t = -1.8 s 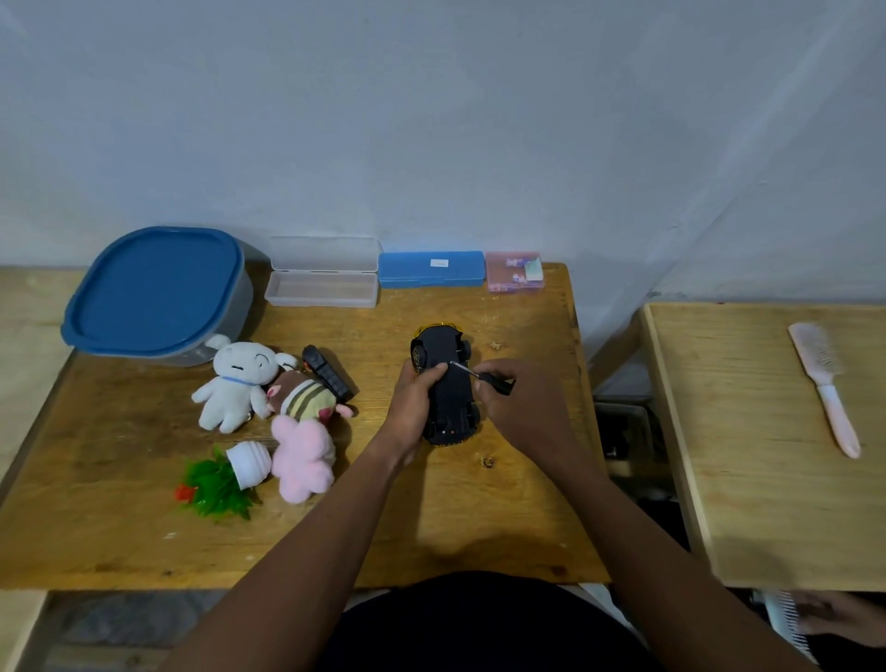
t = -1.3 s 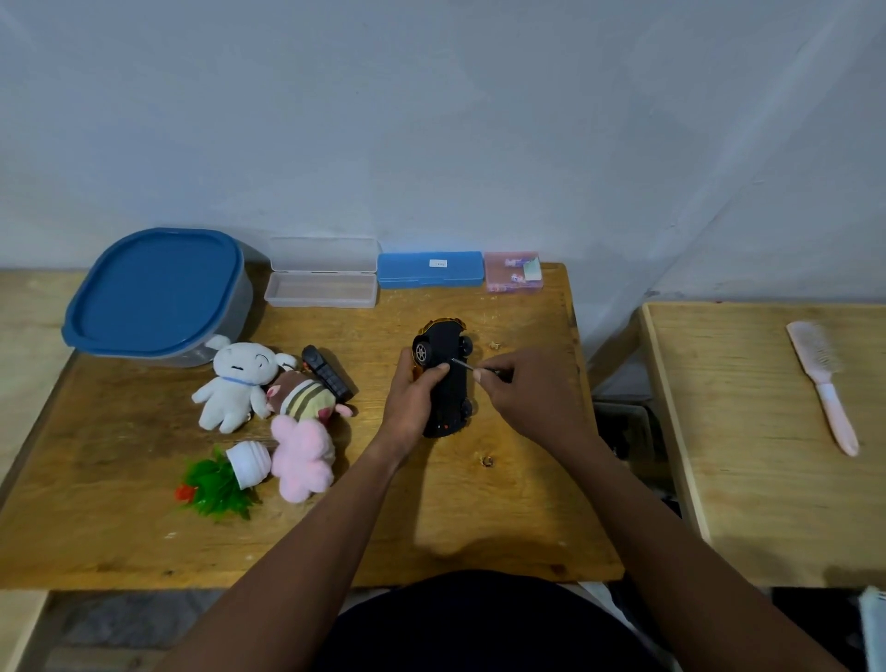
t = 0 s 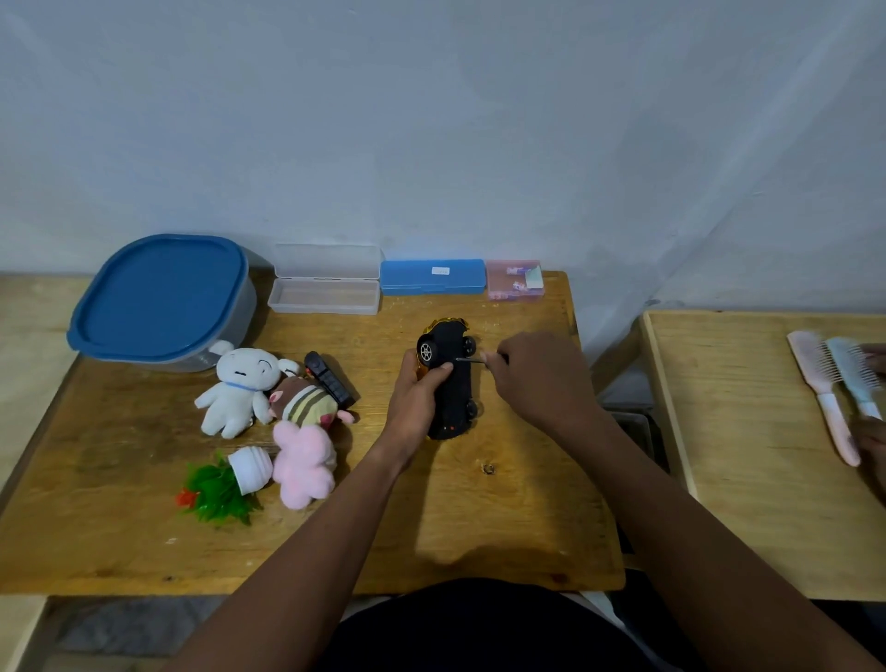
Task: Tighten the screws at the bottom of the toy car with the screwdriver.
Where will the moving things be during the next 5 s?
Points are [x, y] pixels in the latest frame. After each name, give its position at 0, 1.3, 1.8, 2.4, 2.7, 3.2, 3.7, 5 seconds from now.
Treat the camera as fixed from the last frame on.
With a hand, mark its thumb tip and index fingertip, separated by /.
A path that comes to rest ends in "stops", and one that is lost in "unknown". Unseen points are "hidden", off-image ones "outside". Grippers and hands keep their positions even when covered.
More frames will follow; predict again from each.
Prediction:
right hand: [483, 347]/[502, 370] [472, 352]/[492, 366] [479, 344]/[504, 370] [473, 346]/[497, 363] [478, 371]/[477, 355] [472, 359]/[488, 365] [474, 345]/[494, 357] [483, 355]/[499, 363]

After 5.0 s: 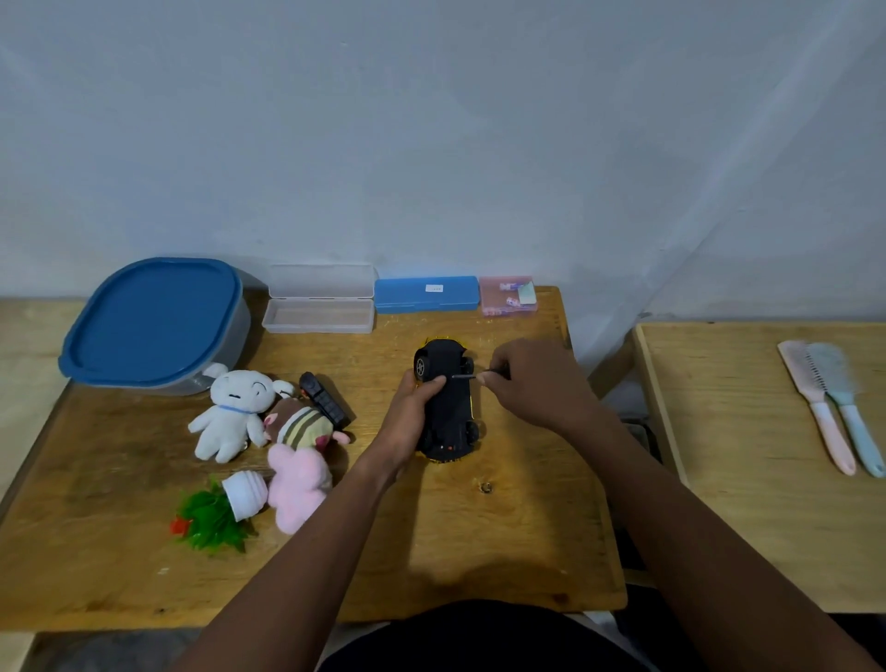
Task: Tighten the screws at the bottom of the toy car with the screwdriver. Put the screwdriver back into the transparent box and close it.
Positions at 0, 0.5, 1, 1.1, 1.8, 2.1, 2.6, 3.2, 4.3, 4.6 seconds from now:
gold toy car: [447, 399] [476, 387] [477, 391] [477, 395] [483, 398] stops
black-handled screwdriver: [476, 376] [505, 376] [509, 392] [514, 399] [482, 361] [401, 326] [323, 303] [318, 305] hidden hidden
slim transparent hinged box: [320, 310] [320, 310] [320, 310] [320, 310] [320, 310] [320, 310] [326, 307] [324, 307] [332, 296] [322, 295]
left hand: [443, 378]/[446, 367] [468, 383]/[473, 368] [493, 382]/[466, 367] [499, 388]/[467, 370] [446, 364]/[416, 342] [353, 344]/[335, 303] [315, 327]/[273, 262] [313, 332]/[262, 258] [301, 309]/[289, 273] [232, 304]/[234, 274]
right hand: [477, 374]/[493, 381] [500, 386]/[508, 386] [508, 403]/[509, 399] [513, 405]/[514, 400] [487, 371]/[478, 352] [409, 328]/[403, 317] [334, 307]/[328, 298] [351, 289]/[363, 274] [349, 315]/[348, 295] [257, 318]/[265, 317]

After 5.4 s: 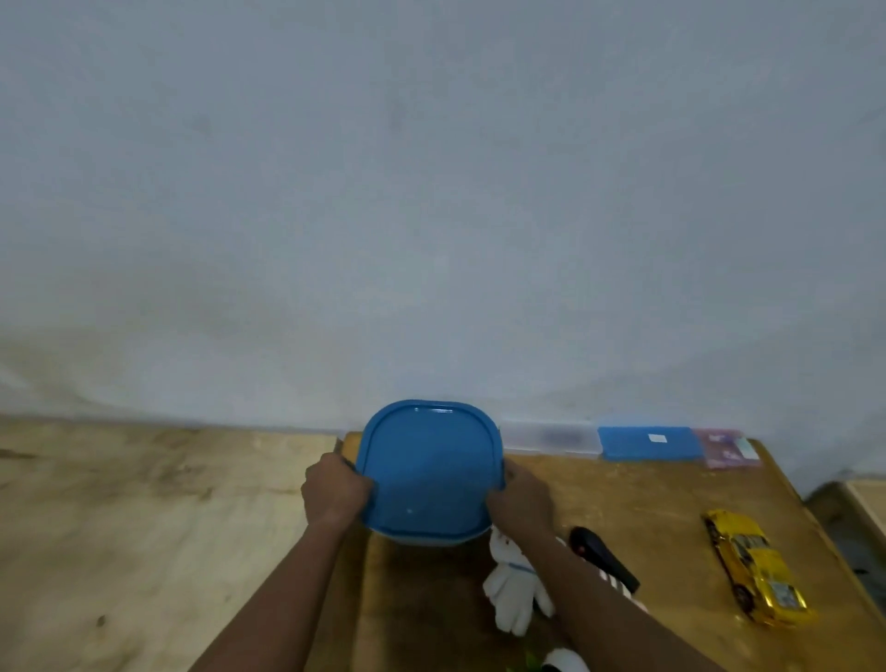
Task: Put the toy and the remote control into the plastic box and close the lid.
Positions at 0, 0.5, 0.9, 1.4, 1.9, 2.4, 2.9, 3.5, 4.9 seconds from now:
blue plastic lid: [429, 470] [426, 460] [409, 506] outside outside outside stops
white plush dog: [516, 575] [516, 575] [516, 575] [516, 575] [516, 575] [518, 566] [512, 557] [508, 508] [412, 450]
black remote control: [604, 557] [604, 557] [604, 557] [604, 557] [604, 557] [599, 555] [582, 540] [610, 502] [459, 436]
left hand: [361, 491]/[359, 491] [363, 466]/[356, 473] [334, 533]/[323, 515] outside outside [526, 615]/[493, 560] [543, 576]/[499, 527] [547, 532]/[508, 483] [452, 487]/[436, 461]
right hand: [500, 492]/[485, 482] [493, 482]/[487, 470] [483, 543]/[498, 504] outside outside [586, 613]/[575, 603] [594, 547]/[590, 534] [623, 505]/[623, 491] [499, 461]/[500, 441]

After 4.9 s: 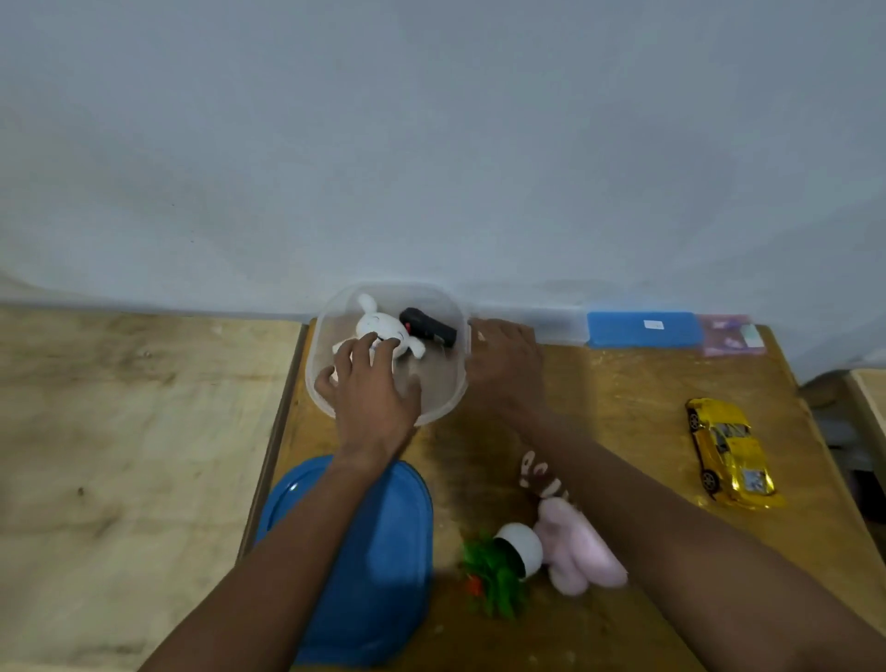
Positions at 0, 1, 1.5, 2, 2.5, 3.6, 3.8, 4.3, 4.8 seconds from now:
blue plastic lid: [353, 558] [353, 558] [353, 558] [353, 558] [353, 558] [370, 404] [382, 355] stops
brown striped plush toy: [543, 478] [545, 486] [444, 301] [410, 324] [401, 329] hidden hidden hidden hidden
pink plush flower: [577, 549] [561, 541] [433, 364] [410, 385] [412, 384] hidden hidden hidden hidden
toy plant in white pot: [503, 565] [507, 543] [375, 349] [390, 376] [362, 385] hidden hidden hidden hidden
left hand: [412, 378]/[395, 351] [530, 568]/[511, 527] [385, 380]/[370, 338] [399, 381]/[388, 352] [369, 397]/[339, 362] [283, 406]/[277, 384] [302, 345]/[298, 329] [315, 323]/[315, 328] [325, 325]/[320, 336]
right hand: [466, 350]/[469, 329] [561, 544]/[541, 487] [441, 374]/[439, 298] [406, 395]/[403, 352] [418, 396]/[425, 370] [445, 381]/[448, 353] [457, 330]/[458, 317] [463, 323]/[471, 309] [462, 326]/[465, 319]

